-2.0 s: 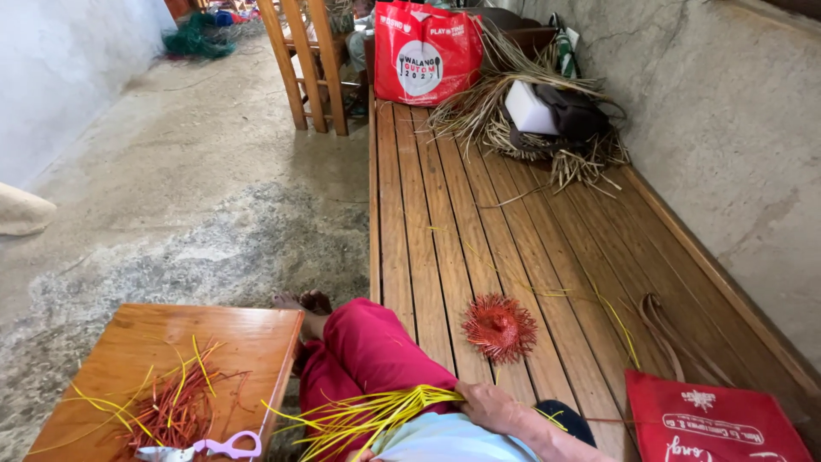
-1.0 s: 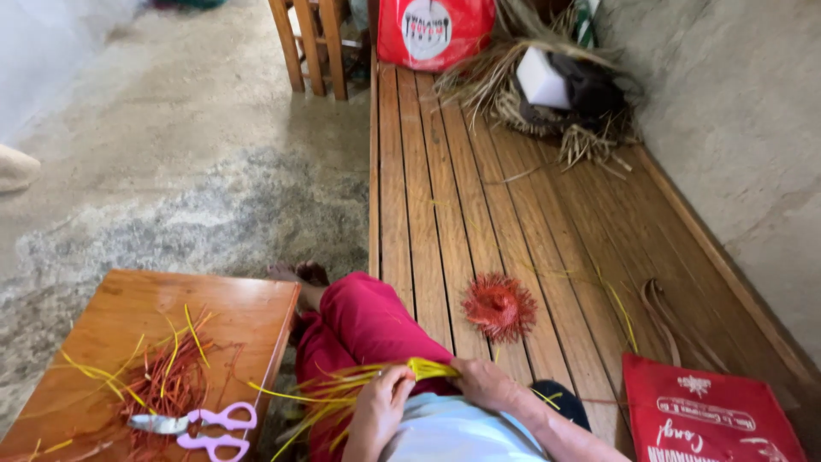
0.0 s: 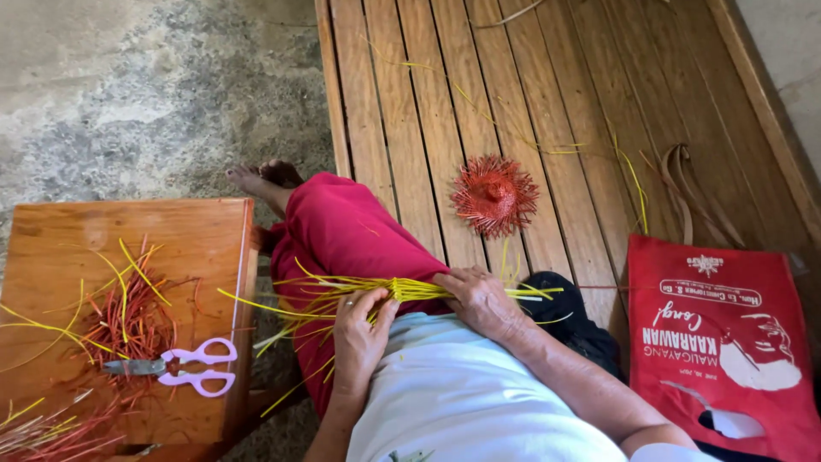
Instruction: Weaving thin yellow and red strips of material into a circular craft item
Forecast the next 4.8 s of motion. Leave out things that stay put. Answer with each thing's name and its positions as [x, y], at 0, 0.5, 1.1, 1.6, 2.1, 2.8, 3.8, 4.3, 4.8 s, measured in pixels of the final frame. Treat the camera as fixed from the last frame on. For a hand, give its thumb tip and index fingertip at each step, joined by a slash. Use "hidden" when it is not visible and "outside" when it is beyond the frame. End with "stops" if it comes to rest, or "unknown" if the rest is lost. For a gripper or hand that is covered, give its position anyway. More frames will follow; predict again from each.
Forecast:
right hand: [449, 301]/[436, 277] [479, 288]/[470, 275] [556, 250]/[553, 245] [409, 302]/[404, 299] [406, 306]/[401, 300] [392, 290]/[392, 297] [406, 306]/[401, 301] [403, 302]/[395, 298] [399, 289]/[389, 285]

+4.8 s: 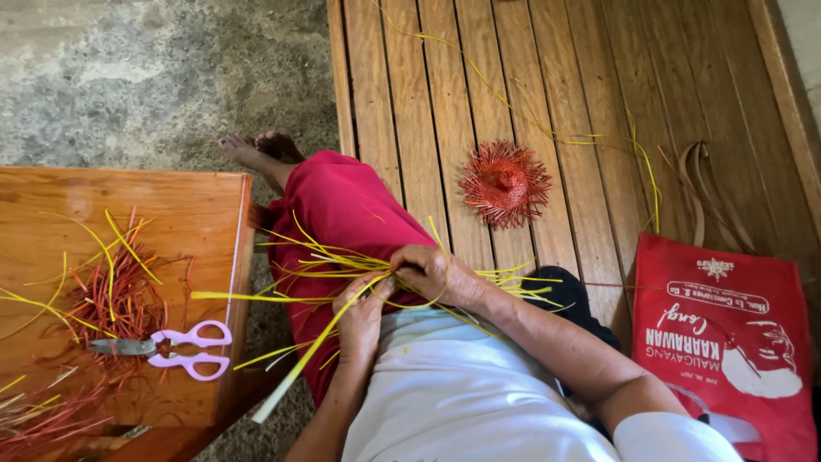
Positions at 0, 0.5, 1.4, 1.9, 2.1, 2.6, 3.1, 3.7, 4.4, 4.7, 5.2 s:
right hand: [401, 274]/[391, 270] [396, 271]/[387, 270] [401, 284]/[395, 278] [400, 277]/[392, 276] [397, 277]/[389, 277] [399, 280]/[392, 278] [402, 285]/[387, 269] [393, 279]/[386, 276] [404, 294]/[395, 290] [404, 292]/[391, 289] [393, 275]/[382, 279]

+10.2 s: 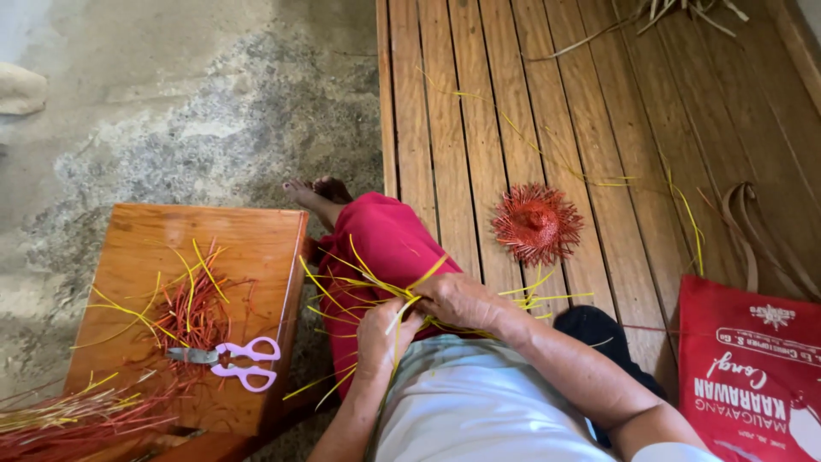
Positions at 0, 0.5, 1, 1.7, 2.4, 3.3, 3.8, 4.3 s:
yellow strip weaving bundle: [417, 300] [415, 303] [416, 302] [407, 301] [426, 308] [430, 312] [423, 305] [422, 304]
right hand: [418, 308]/[420, 306] [425, 314]/[423, 314] [431, 324]/[417, 318] [417, 311]/[415, 308] [432, 317]/[438, 310] [433, 330]/[440, 336] [430, 317]/[421, 311] [434, 310]/[426, 304]

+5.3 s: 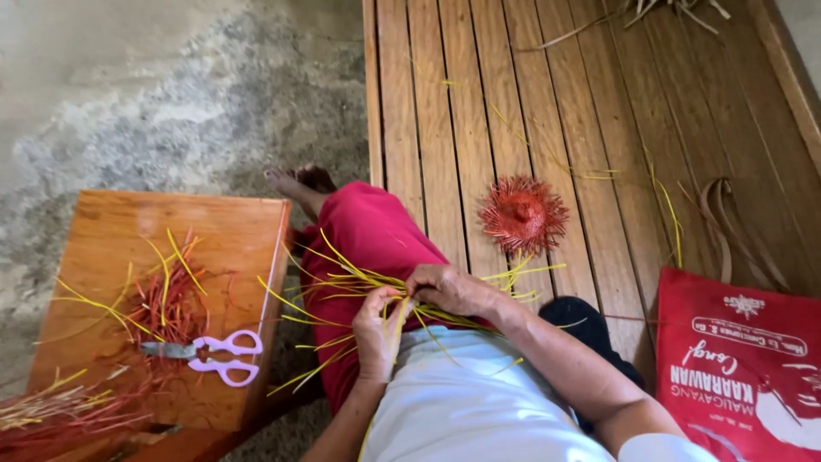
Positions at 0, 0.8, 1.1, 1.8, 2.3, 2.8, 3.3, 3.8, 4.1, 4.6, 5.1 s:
right hand: [420, 299]/[411, 300] [414, 300]/[405, 298] [414, 301]/[406, 299] [413, 306]/[401, 303] [418, 308]/[404, 292] [408, 306]/[403, 310] [396, 308]/[399, 304] [408, 303]/[404, 309] [408, 305]/[405, 309] [405, 306]/[402, 309] [416, 314]/[408, 310]

